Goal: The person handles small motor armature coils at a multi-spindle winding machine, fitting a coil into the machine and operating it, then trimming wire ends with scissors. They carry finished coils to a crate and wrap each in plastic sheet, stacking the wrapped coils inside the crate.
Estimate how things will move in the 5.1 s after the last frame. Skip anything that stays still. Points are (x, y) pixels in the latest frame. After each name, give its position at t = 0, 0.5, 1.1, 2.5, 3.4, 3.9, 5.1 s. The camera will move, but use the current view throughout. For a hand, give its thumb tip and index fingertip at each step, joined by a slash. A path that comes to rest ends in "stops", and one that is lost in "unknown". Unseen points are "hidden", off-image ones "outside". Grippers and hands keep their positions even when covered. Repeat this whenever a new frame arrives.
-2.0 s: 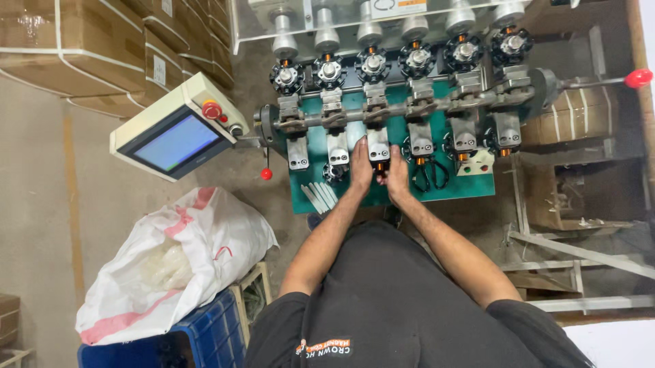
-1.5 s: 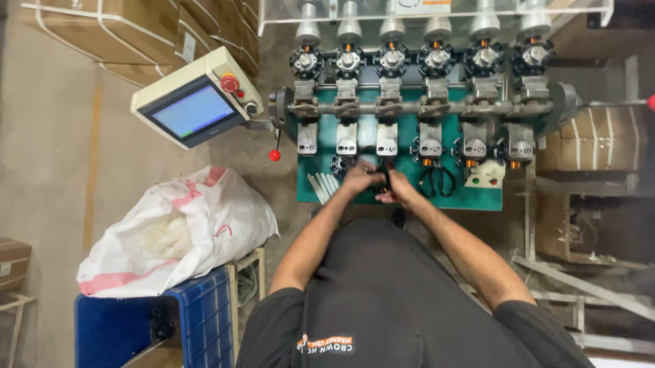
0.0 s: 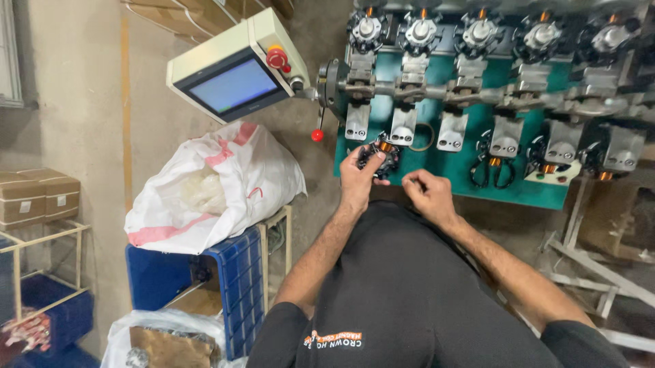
black stator with copper coil: (388, 144) (388, 144) (388, 144) (388, 144) (400, 182) (584, 360) hidden
black stator with copper coil: (378, 159) (343, 191) (355, 169) (381, 199) (406, 172) outside hidden
black stator with copper coil: (497, 151) (497, 151) (497, 151) (497, 151) (497, 151) (497, 151) (502, 167)
white tape strip: hidden (374, 165) (381, 181) (389, 194) hidden hidden hidden
left hand: (381, 155)/(381, 146) (348, 186)/(350, 183) (365, 168)/(363, 154) (382, 202)/(401, 177) (396, 174)/(387, 165) (440, 127)/(457, 129) (491, 121)/(499, 120)
right hand: (407, 180)/(407, 178) (376, 173)/(375, 176) (403, 181)/(408, 187) (390, 202)/(392, 192) (405, 160)/(399, 164) (612, 367)/(601, 363) (528, 142)/(487, 148)

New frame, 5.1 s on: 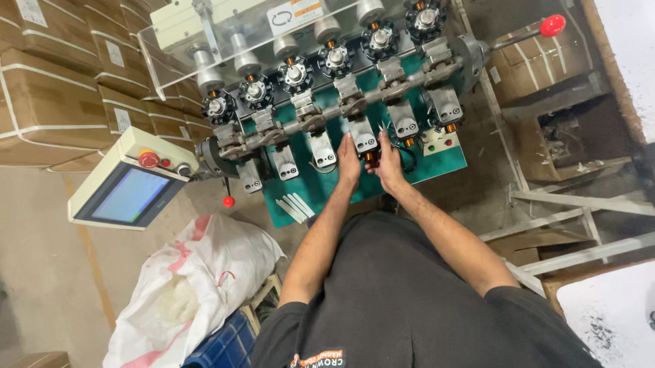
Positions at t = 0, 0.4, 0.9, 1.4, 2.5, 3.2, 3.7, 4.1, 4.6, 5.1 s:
black stator with copper coil: (369, 155) (366, 177) (369, 177) (334, 178) (271, 228) (301, 209) (306, 199) (325, 206) (332, 186) (332, 186)
white tape strip: (303, 204) (303, 204) (303, 204) (303, 204) (301, 204) (308, 199) (317, 197) hidden hidden hidden
left hand: (348, 126)/(359, 121) (373, 165)/(363, 156) (372, 183)/(373, 168) (331, 168)/(333, 162) (271, 221)/(273, 219) (295, 204)/(303, 191) (312, 205)/(306, 172) (318, 197)/(323, 195) (365, 169)/(371, 172) (390, 107)/(398, 107)
right hand: (383, 128)/(364, 146) (377, 153)/(367, 173) (386, 191)/(384, 189) (357, 175)/(352, 167) (305, 208)/(305, 212) (316, 192)/(321, 193) (320, 200)/(316, 188) (328, 199)/(332, 198) (408, 158)/(398, 168) (421, 114)/(410, 116)

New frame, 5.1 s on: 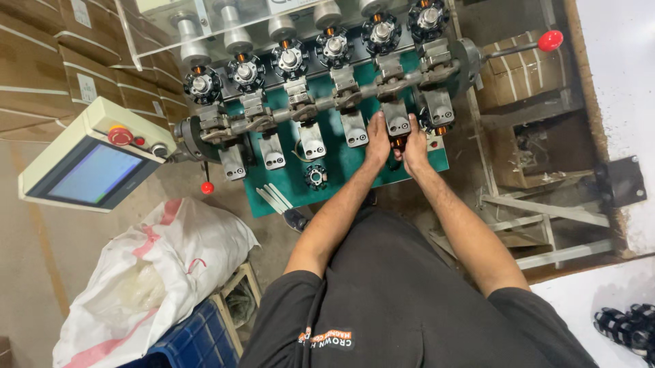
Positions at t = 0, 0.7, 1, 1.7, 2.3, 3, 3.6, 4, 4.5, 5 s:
black stator with copper coil: (398, 137) (311, 177) (305, 187) (279, 185) (252, 233) (272, 209) (305, 218) (314, 176) stops
white tape strip: (280, 196) (280, 196) (280, 196) (275, 194) (270, 193) (274, 197) (309, 212) hidden hidden hidden
left hand: (381, 102)/(387, 103) (316, 174)/(309, 168) (308, 186)/(309, 181) (276, 180)/(275, 174) (251, 226)/(249, 222) (260, 212)/(272, 194) (303, 208)/(309, 200) (301, 174)/(307, 172) (344, 177)/(349, 175) (424, 104)/(419, 106)
right hand: (411, 113)/(399, 114) (341, 175)/(341, 175) (312, 176)/(309, 172) (298, 208)/(297, 204) (268, 195)/(269, 198) (283, 191)/(284, 192) (305, 213)/(311, 205) (316, 169)/(317, 164) (435, 151)/(428, 150) (448, 105)/(434, 99)

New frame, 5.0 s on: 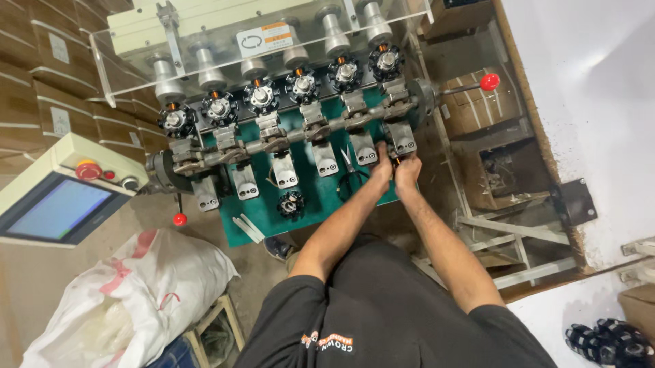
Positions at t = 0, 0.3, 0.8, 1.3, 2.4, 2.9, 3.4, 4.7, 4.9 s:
black stator with copper coil: (397, 155) (369, 203) (282, 216) (236, 230) (252, 230) (243, 221) (218, 266) (258, 233) (247, 227)
white tape strip: (252, 226) (252, 226) (252, 226) (252, 226) (252, 226) (251, 227) (250, 228) (263, 210) (276, 216)
left hand: (390, 136)/(386, 137) (374, 211)/(376, 187) (273, 207)/(285, 203) (222, 223)/(236, 215) (240, 217)/(261, 215) (247, 217)/(245, 209) (222, 261)/(222, 260) (267, 238)/(255, 218) (262, 224)/(251, 209)
right hand: (410, 137)/(397, 132) (364, 188)/(367, 203) (311, 211)/(309, 209) (286, 213)/(285, 207) (263, 214)/(258, 210) (270, 249)/(267, 247) (251, 234)/(251, 238) (279, 217)/(291, 220) (290, 220)/(297, 224)

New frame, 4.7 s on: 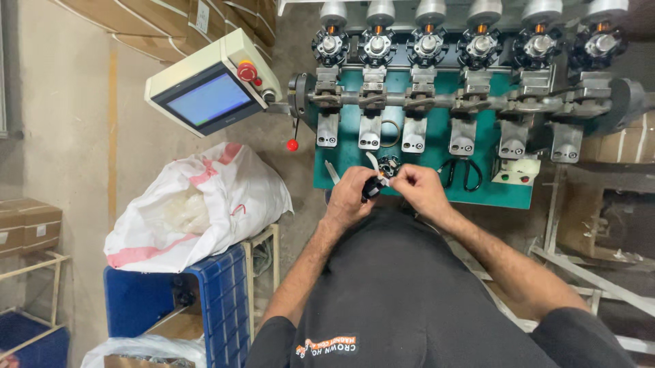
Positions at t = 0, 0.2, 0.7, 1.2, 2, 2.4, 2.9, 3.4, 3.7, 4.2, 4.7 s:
black stator with copper coil: hidden hidden hidden hidden (422, 208) (566, 356) outside hidden hidden hidden hidden
black stator with copper coil: (389, 167) (389, 167) (389, 167) (389, 167) (426, 205) (572, 362) outside hidden hidden hidden hidden
black stator with copper coil: (372, 188) (363, 178) (369, 174) (379, 192) (430, 201) (577, 367) outside hidden hidden hidden hidden
white tape strip: (375, 166) (386, 177) (380, 172) (388, 194) hidden hidden hidden hidden hidden hidden hidden
left hand: (374, 195)/(376, 172) (375, 180)/(372, 162) (377, 183)/(378, 159) (385, 189)/(383, 174) (418, 182)/(419, 182) (404, 141)/(389, 121) (404, 147)/(403, 134) (339, 189)/(331, 181) (326, 240)/(326, 241) (280, 281)/(281, 280) (219, 306)/(190, 319)
right hand: (390, 179)/(399, 187) (402, 186)/(405, 193) (393, 187)/(393, 164) (386, 196)/(391, 186) (431, 190)/(420, 191) (594, 363)/(579, 355) outside (484, 207)/(479, 206) (402, 186)/(400, 182) (317, 212)/(318, 212) (244, 230)/(248, 230)

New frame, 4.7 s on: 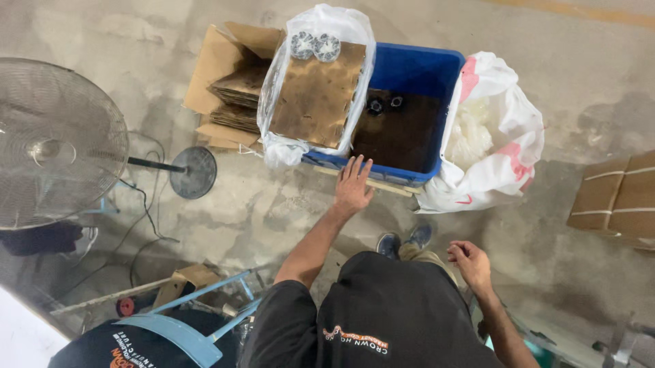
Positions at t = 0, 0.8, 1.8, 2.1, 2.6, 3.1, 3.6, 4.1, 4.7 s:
bare black stator core: (326, 47) (326, 47) (329, 49) (362, 65) (399, 99) hidden hidden hidden (404, 123)
bare black stator core: (302, 45) (302, 45) (302, 45) (302, 45) (302, 45) (302, 45) (304, 43) (363, 79) (396, 144)
small clear plastic wrapper: (326, 47) (326, 47) (328, 47) (365, 65) (399, 95) (401, 146) (413, 140) (386, 118) (416, 172)
small clear plastic wrapper: (302, 45) (302, 45) (302, 45) (302, 45) (302, 45) (302, 45) (304, 43) (355, 73) (395, 145)
left hand: (373, 190)/(370, 160) (379, 145)/(375, 139) (321, 76)/(342, 78) (330, 55)/(357, 42) (386, 83)/(392, 82) (343, 57)/(341, 62) (310, 38)/(306, 44) (341, 58)/(340, 60) (308, 138)/(316, 97)
right hand: (453, 243)/(449, 240) (429, 132)/(426, 133) (318, 27)/(325, 32) (379, 68)/(379, 75) (402, 92)/(405, 83) (402, 132)/(407, 134) (395, 113)/(396, 116) (367, 72)/(353, 78) (400, 144)/(400, 143)

